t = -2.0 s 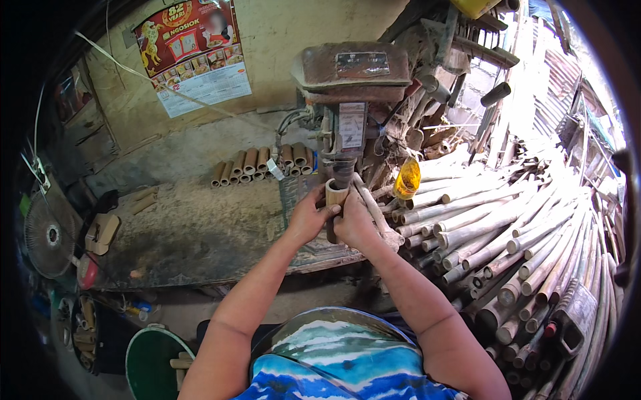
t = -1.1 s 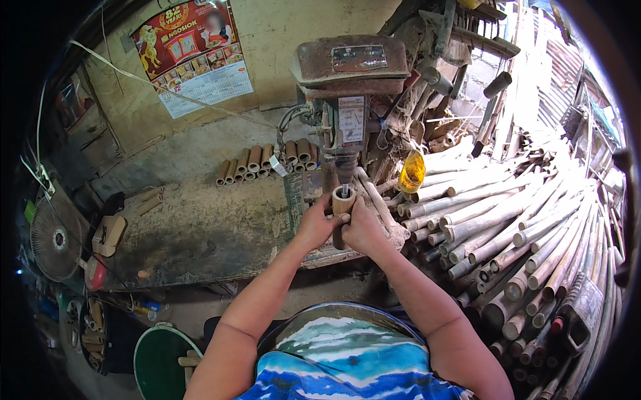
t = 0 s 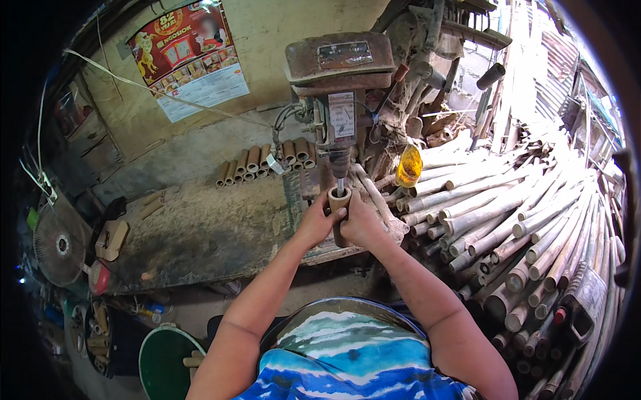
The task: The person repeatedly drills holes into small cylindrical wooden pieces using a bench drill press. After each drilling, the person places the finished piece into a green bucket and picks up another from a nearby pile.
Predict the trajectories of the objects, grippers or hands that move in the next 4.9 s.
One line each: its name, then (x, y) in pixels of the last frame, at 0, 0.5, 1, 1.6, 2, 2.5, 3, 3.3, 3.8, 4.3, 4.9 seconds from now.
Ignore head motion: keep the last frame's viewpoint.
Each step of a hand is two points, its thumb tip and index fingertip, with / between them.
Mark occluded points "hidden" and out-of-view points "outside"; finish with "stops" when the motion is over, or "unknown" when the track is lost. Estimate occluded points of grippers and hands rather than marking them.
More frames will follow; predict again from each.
short hollow bamboo tube: (340, 213) (337, 204) (342, 214) (335, 201) (343, 208) (335, 206) (343, 207) (338, 211) (350, 238) (371, 242) (402, 227)
left hand: (345, 211)/(335, 189) (341, 200)/(329, 179) (347, 212)/(334, 186) (337, 199)/(326, 180) (345, 204)/(338, 183) (334, 204)/(329, 183) (344, 201)/(337, 182) (341, 209)/(334, 187) (339, 240)/(333, 216) (346, 269)/(341, 242) (348, 271)/(341, 243)
right hand: (344, 218)/(350, 202) (338, 205)/(346, 191) (344, 218)/(350, 201) (330, 203)/(342, 187) (341, 210)/(351, 193) (337, 213)/(343, 197) (342, 210)/(348, 190) (341, 217)/(345, 198) (342, 236)/(354, 217) (364, 254)/(368, 226) (397, 244)/(404, 213)

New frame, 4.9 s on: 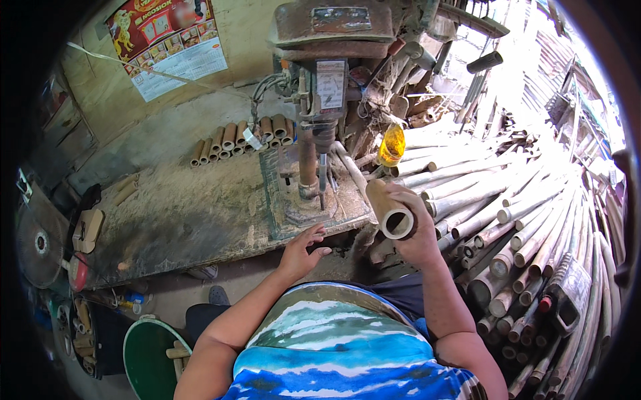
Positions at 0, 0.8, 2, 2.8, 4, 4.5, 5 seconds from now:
short hollow bamboo tube: (389, 208) (325, 200) (328, 178) (320, 183) (320, 182) (331, 179) (330, 229)
left hand: (329, 252)/(321, 223) (328, 212)/(314, 178) (331, 188)/(315, 157) (318, 195)/(306, 162) (315, 194)/(308, 164) (328, 191)/(322, 167) (335, 241)/(326, 217)
right hand: (382, 226)/(392, 193) (321, 206)/(327, 178) (324, 181)/(332, 155) (316, 190)/(326, 160) (316, 186)/(326, 164) (327, 183)/(338, 162) (331, 230)/(330, 217)

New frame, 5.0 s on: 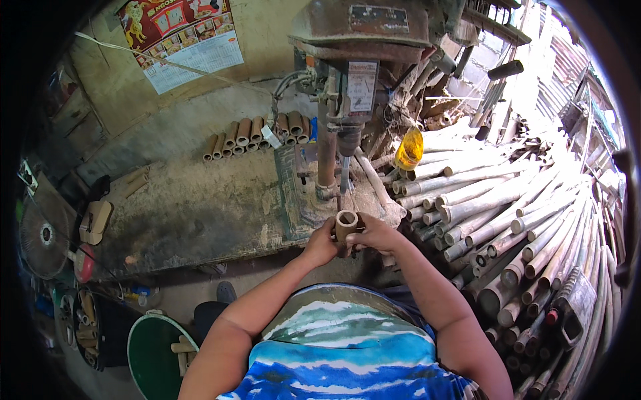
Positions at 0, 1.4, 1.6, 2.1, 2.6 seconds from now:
short hollow bamboo tube: (346, 232) (345, 203) (342, 200) (340, 190) (344, 207)
left hand: (350, 244)/(342, 219) (354, 204)/(340, 180) (351, 201)/(337, 177) (344, 188)/(332, 166) (350, 207)/(336, 182)
right hand: (348, 234)/(347, 220) (352, 207)/(349, 181) (349, 205)/(347, 180) (343, 193)/(342, 165) (346, 211)/(346, 186)

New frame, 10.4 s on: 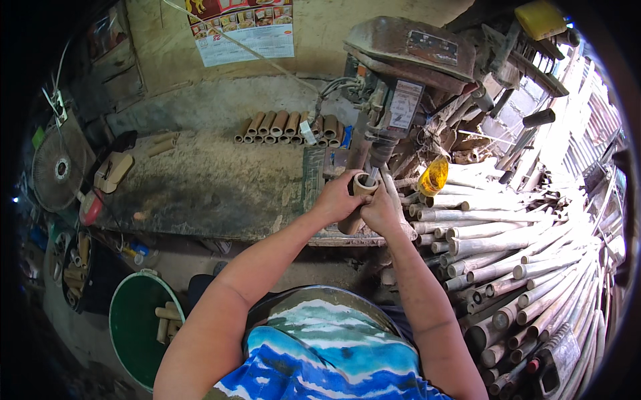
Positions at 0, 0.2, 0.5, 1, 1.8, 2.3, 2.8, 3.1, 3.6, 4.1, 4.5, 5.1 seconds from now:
left hand: (370, 200)/(360, 172) (374, 199)/(364, 170) (377, 201)/(366, 172) (368, 205)/(360, 176) (357, 189)/(354, 170) (361, 204)/(360, 180) (359, 205)/(357, 182) (357, 203)/(353, 180) (376, 197)/(368, 172) (369, 201)/(363, 173) (372, 202)/(364, 174) (366, 197)/(360, 171)

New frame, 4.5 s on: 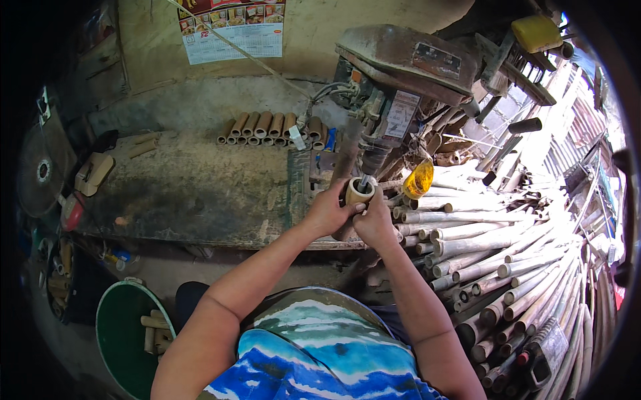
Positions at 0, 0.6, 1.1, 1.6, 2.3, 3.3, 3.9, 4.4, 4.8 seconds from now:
left hand: (361, 207)/(352, 179) (355, 202)/(348, 176) (369, 197)/(360, 169) (360, 206)/(352, 179) (367, 202)/(360, 176) (359, 199)/(351, 176) (351, 209)/(347, 186) (357, 194)/(351, 176) (359, 207)/(354, 184)
right hand: (360, 211)/(366, 185) (354, 201)/(362, 182) (368, 200)/(374, 179) (359, 207)/(365, 186) (365, 202)/(374, 187) (357, 202)/(363, 186) (352, 210)/(361, 193) (355, 197)/(368, 182) (360, 208)/(370, 189)

